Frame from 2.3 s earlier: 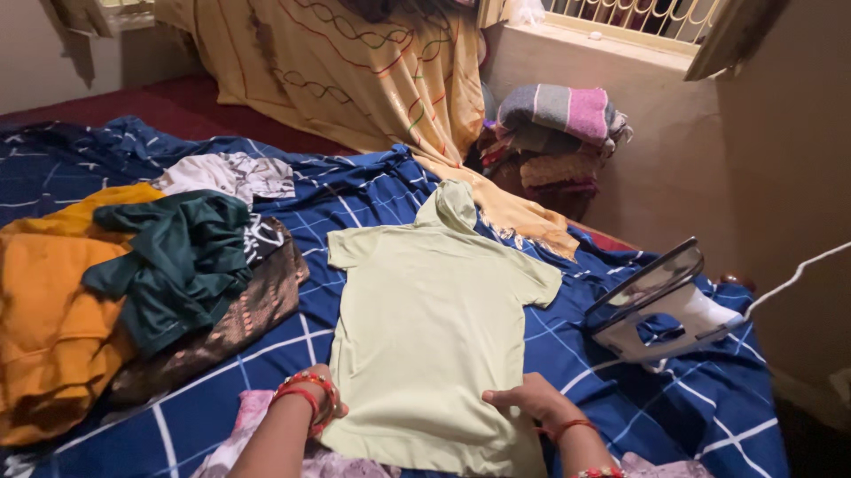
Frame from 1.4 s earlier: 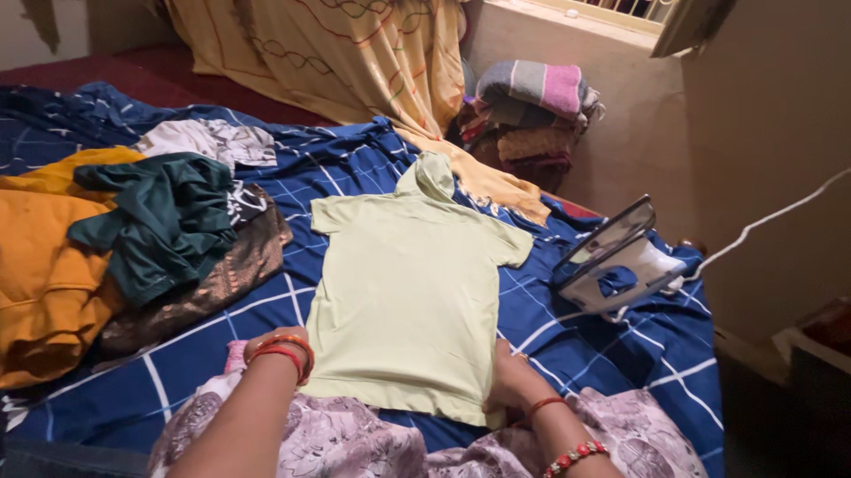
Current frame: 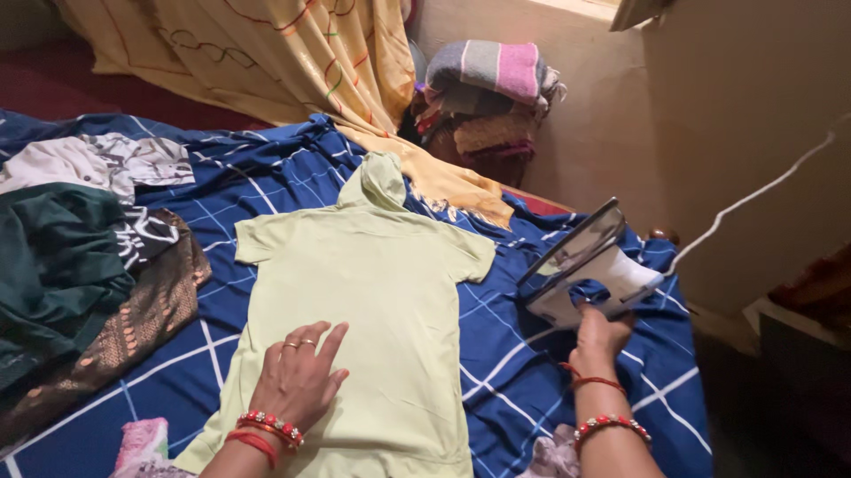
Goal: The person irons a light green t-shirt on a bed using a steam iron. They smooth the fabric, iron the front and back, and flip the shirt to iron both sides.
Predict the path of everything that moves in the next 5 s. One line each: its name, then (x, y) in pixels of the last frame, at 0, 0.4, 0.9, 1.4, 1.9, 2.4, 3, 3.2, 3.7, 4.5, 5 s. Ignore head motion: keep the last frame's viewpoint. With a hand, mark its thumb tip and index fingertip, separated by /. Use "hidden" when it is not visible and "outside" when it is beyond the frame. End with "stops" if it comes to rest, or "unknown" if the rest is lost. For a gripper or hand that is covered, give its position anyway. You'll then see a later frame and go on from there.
white and blue steam iron: (589, 270) (560, 252) (505, 292) (477, 284) (455, 240) (463, 263) (470, 296) (467, 284) (457, 257) (452, 310) (440, 308)
left hand: (343, 373)/(342, 320) (348, 371)/(346, 318) (352, 371)/(342, 318) (352, 384)/(341, 328) (357, 386)/(347, 329) (353, 383)/(343, 328) (353, 377)/(338, 325) (354, 345)/(338, 292) (328, 343)/(354, 292) (319, 347)/(352, 296) (347, 347)/(348, 294)
right hand: (581, 300)/(615, 295) (562, 261)/(588, 254) (513, 266)/(522, 268) (474, 242)/(505, 249) (452, 202)/(481, 204) (459, 225)/(491, 217) (468, 255)/(503, 251) (465, 245)/(499, 242) (455, 221)/(485, 219) (448, 272)/(480, 263) (439, 271)/(473, 269)

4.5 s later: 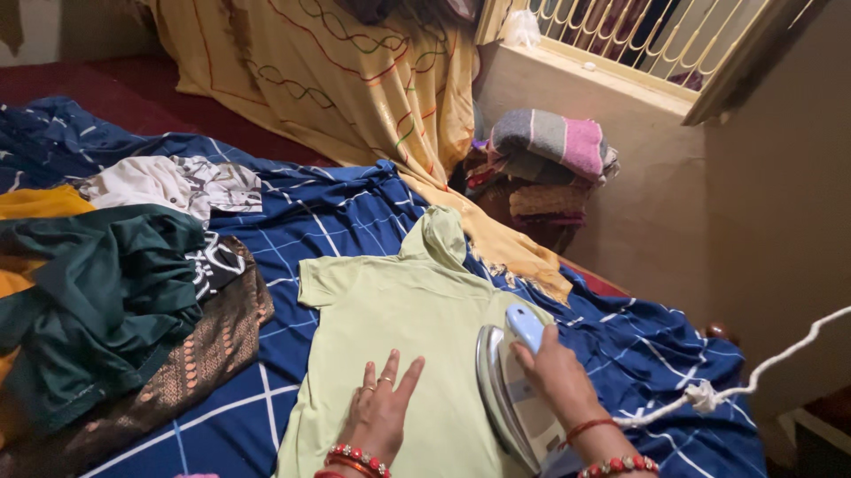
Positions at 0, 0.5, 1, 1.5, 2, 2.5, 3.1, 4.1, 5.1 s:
white and blue steam iron: (524, 390) (517, 388) (500, 338) (495, 326) (500, 369) (515, 403) (478, 329) (464, 337) (463, 364)
left hand: (379, 408)/(417, 357) (408, 413)/(415, 355) (417, 424)/(418, 361) (418, 425)/(415, 361) (406, 411)/(405, 350) (408, 412)/(408, 354) (412, 421)/(413, 356) (405, 412)/(402, 349) (404, 398)/(398, 339)
right hand: (516, 344)/(548, 338) (511, 343)/(545, 346) (495, 296)/(526, 298) (490, 284)/(521, 281) (492, 328)/(522, 318) (508, 362)/(538, 357) (469, 297)/(495, 291) (453, 312)/(477, 296) (451, 337)/(481, 324)

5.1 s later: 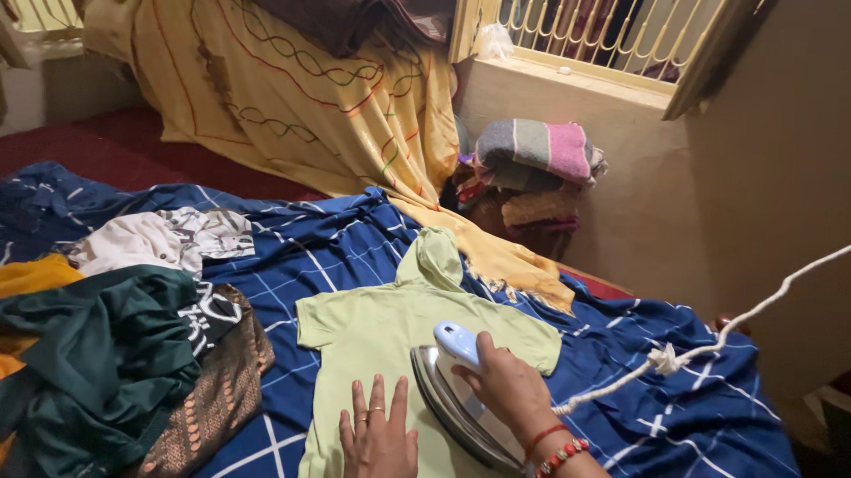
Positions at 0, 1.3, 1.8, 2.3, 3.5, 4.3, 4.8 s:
white and blue steam iron: (469, 396) (423, 346) (432, 423) (408, 389) (371, 334) (393, 404) (365, 355)
left hand: (413, 436)/(401, 375) (401, 425)/(377, 367) (378, 420)/(346, 372) (383, 412)/(346, 366) (369, 399)/(332, 359) (354, 395)/(322, 371) (360, 408)/(315, 388)
right hand: (454, 369)/(483, 351) (413, 327)/(430, 303) (422, 409)/(440, 377) (395, 372)/(424, 347) (355, 315)/(379, 296) (375, 389)/(403, 362) (353, 335)/(380, 317)

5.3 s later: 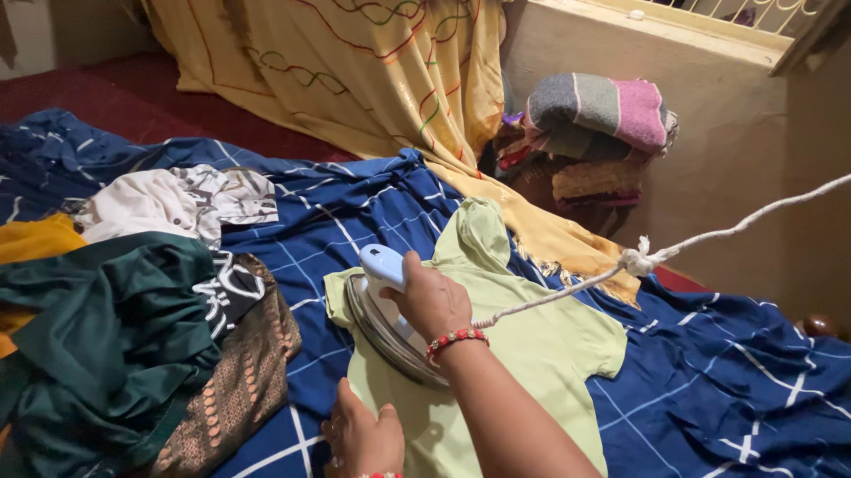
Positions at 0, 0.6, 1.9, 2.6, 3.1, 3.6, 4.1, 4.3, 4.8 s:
white and blue steam iron: (398, 316) (420, 388) (418, 382) (448, 441) (472, 471) (443, 420) (420, 392) (425, 415) outside
left hand: (386, 407)/(337, 382) (336, 433)/(326, 432) (336, 430)/(324, 426) (329, 427)/(326, 426) (332, 414)/(317, 415) (333, 420)/(319, 418) (354, 453)/(312, 447) outside outside
right hand: (383, 290)/(410, 273) (405, 372)/(430, 338) (403, 355)/(434, 330) (436, 426)/(457, 386) (460, 458)/(485, 414) (429, 396)/(457, 367) (405, 368)/(433, 341) (411, 393)/(438, 363) outside/(458, 466)

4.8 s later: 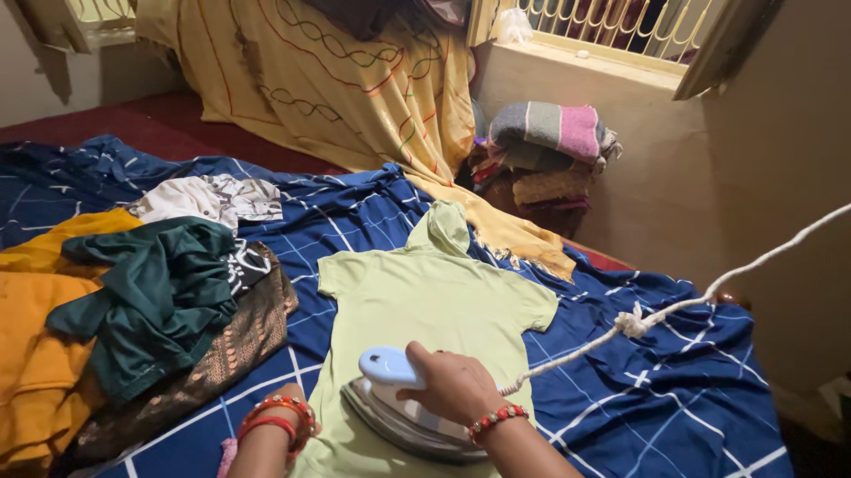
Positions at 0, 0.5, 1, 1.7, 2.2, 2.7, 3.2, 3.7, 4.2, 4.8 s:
white and blue steam iron: (412, 405) (413, 428) (373, 379) (384, 408) (434, 460) (491, 443) (529, 382) (545, 362) (598, 298) (632, 337)
left hand: (309, 421)/(298, 429) (285, 423)/(275, 431) (294, 408)/(285, 418) (290, 392)/(282, 399) (358, 385)/(357, 388) (369, 395)/(370, 396) (367, 394)/(361, 396) (428, 411)/(412, 359) (435, 416)/(415, 364) (417, 402)/(393, 361)
right hand: (399, 396)/(417, 365) (404, 420)/(423, 385) (363, 360)/(385, 337) (375, 403)/(392, 368) (424, 457)/(441, 415) (476, 424)/(502, 398) (519, 356)/(546, 339) (540, 338)/(568, 338) (605, 300)/(632, 307) (644, 351)/(661, 354)

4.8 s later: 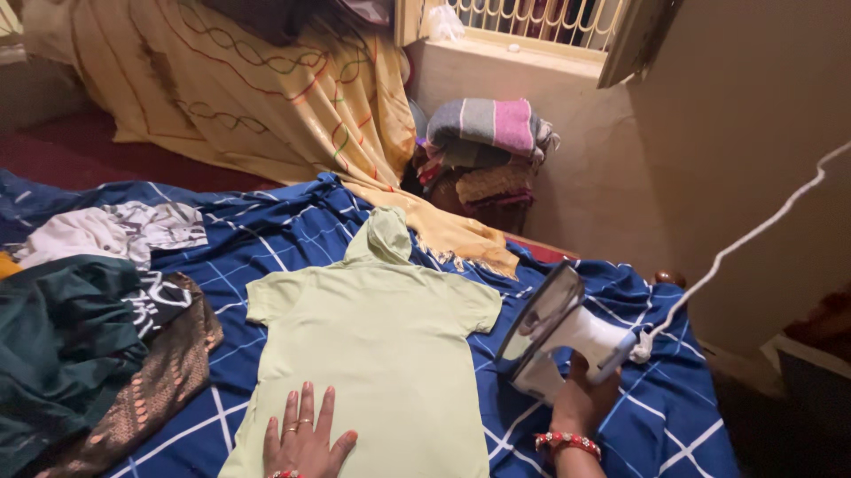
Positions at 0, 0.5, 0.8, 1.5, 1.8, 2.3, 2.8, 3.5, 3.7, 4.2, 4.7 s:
light green hooded t-shirt: (366, 368) (366, 368) (366, 368) (362, 394) (369, 416) (375, 418) (373, 429) (355, 400) (360, 404) (372, 398) (376, 399)
left hand: (354, 432)/(327, 389) (345, 424)/(318, 384) (298, 408)/(267, 379) (237, 419)/(245, 417) (236, 465)/(240, 454) outside (284, 451)/(286, 441) (336, 372)/(345, 338) (343, 367)/(339, 332) (337, 308)/(322, 308) (322, 296)/(319, 303)
right hand: (578, 348)/(595, 349) (532, 372)/(550, 382) (460, 390)/(482, 369) (470, 420)/(462, 413) (485, 464)/(478, 459) outside (461, 459)/(456, 446) (360, 386)/(353, 352) (359, 363)/(361, 328) (400, 285)/(405, 283) (417, 275)/(422, 280)

